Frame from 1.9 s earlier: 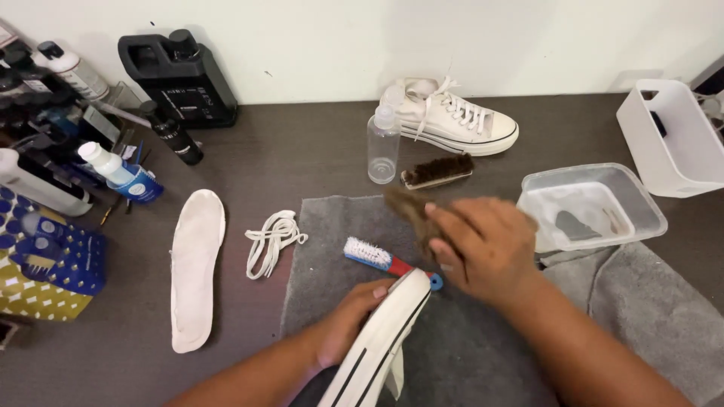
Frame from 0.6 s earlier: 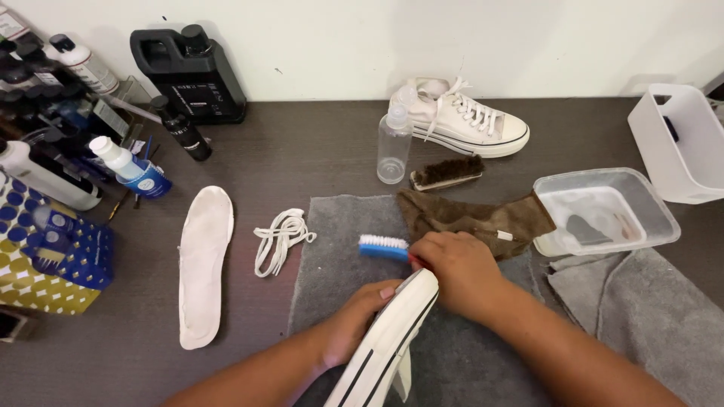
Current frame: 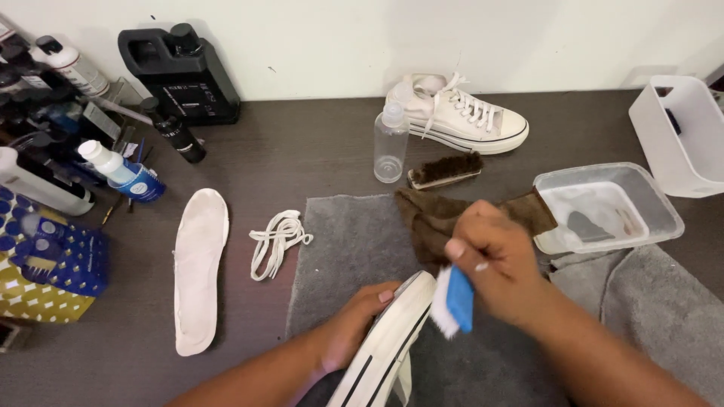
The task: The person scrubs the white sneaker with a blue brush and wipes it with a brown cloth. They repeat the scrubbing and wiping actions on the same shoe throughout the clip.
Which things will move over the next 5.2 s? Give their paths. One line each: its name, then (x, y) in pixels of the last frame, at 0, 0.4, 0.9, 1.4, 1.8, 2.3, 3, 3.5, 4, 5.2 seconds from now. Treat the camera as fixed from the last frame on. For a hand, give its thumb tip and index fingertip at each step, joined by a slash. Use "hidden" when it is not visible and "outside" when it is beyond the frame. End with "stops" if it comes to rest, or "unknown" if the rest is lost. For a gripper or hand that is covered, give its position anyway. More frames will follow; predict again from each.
white unlaced sneaker: (384, 343) (388, 343) (389, 346) (386, 342) (384, 342) (388, 343) (391, 350) (393, 351) (388, 353) (393, 356)
blue and red scrub brush: (456, 286) (445, 281) (439, 299) (444, 280) (448, 273) (455, 265) (439, 293) (449, 275) (429, 323) (439, 316)
left hand: (395, 293)/(415, 315) (400, 297)/(413, 317) (401, 299)/(403, 322) (395, 296)/(416, 309) (393, 294)/(411, 311) (394, 294)/(410, 313) (400, 293)/(405, 317) (403, 292)/(409, 317) (405, 293)/(414, 316) (412, 304)/(415, 322)
right hand: (453, 242)/(462, 265) (433, 243)/(451, 253) (421, 250)/(430, 269) (435, 243)/(441, 260) (452, 238)/(461, 255) (462, 228)/(475, 247) (435, 252)/(452, 266) (440, 242)/(459, 259) (428, 274)/(446, 287) (434, 269)/(455, 280)

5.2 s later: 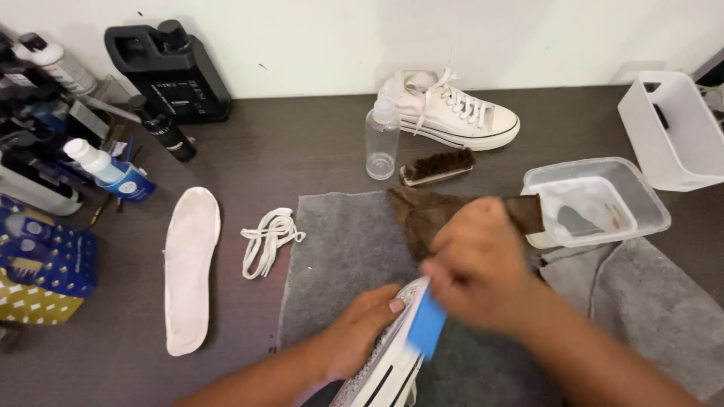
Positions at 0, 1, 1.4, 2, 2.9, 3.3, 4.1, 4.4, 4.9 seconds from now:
blue and red scrub brush: (429, 311) (433, 295) (434, 286) (436, 280) (425, 318) (430, 307) (432, 279) (436, 301) (436, 271)
left hand: (404, 301)/(407, 319) (391, 297)/(408, 310) (391, 297)/(405, 312) (389, 300)/(409, 313) (389, 301)/(403, 315) (383, 296)/(407, 310) (399, 307)/(410, 330) (398, 309)/(409, 328) (392, 304)/(415, 318)
right hand: (424, 265)/(445, 275) (429, 252)/(439, 266) (431, 245)/(437, 261) (439, 240)/(442, 258) (426, 267)/(433, 279) (432, 259)/(436, 273) (413, 242)/(424, 266) (414, 251)/(426, 276) (422, 236)/(431, 260)

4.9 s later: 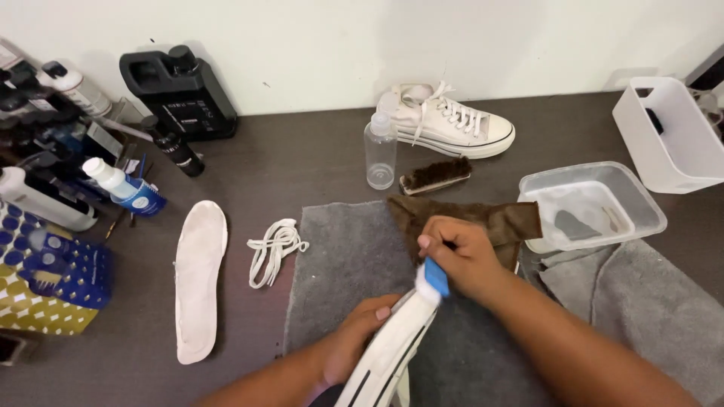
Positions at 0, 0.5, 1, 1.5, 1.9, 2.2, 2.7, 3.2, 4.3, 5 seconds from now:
blue and red scrub brush: (433, 275) (436, 274) (434, 307) (436, 283) (437, 275) (428, 299) (440, 277) (434, 304) (444, 282) (428, 331)
left hand: (392, 308)/(416, 322) (393, 308)/(408, 329) (392, 312)/(405, 332) (388, 302)/(415, 313) (386, 302)/(419, 308) (386, 302)/(416, 311) (392, 301)/(409, 316) (395, 301)/(411, 316) (404, 305)/(415, 323) (401, 303)/(415, 322)
right hand: (419, 242)/(429, 265) (425, 239)/(429, 263) (420, 253)/(427, 278) (429, 243)/(431, 263) (441, 239)/(439, 256) (439, 256)/(436, 268) (443, 249)/(450, 263) (434, 263)/(455, 278) (438, 250)/(450, 263) (420, 280)/(440, 294)

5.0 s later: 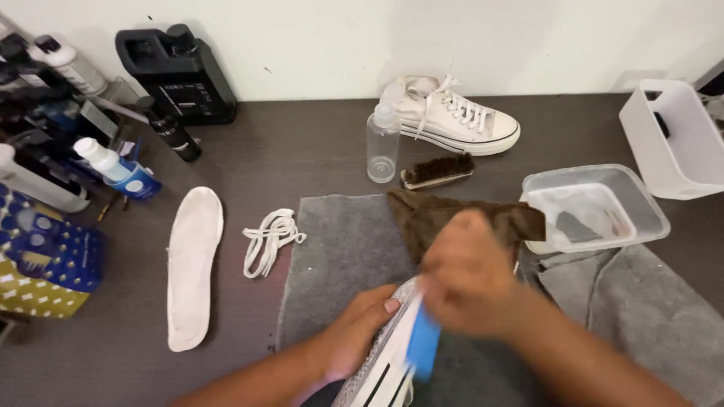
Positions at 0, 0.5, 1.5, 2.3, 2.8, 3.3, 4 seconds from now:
white unlaced sneaker: (381, 350) (389, 348) (364, 378) (363, 375) (385, 353) stops
blue and red scrub brush: (424, 329) (442, 278) (399, 369) (402, 364) (434, 297) (442, 291) (440, 285)
right hand: (419, 276)/(437, 292) (436, 242)/(450, 256) (393, 312)/(411, 318) (396, 307)/(415, 315) (427, 255)/(445, 270) (435, 248)/(452, 264) (433, 249)/(448, 265)

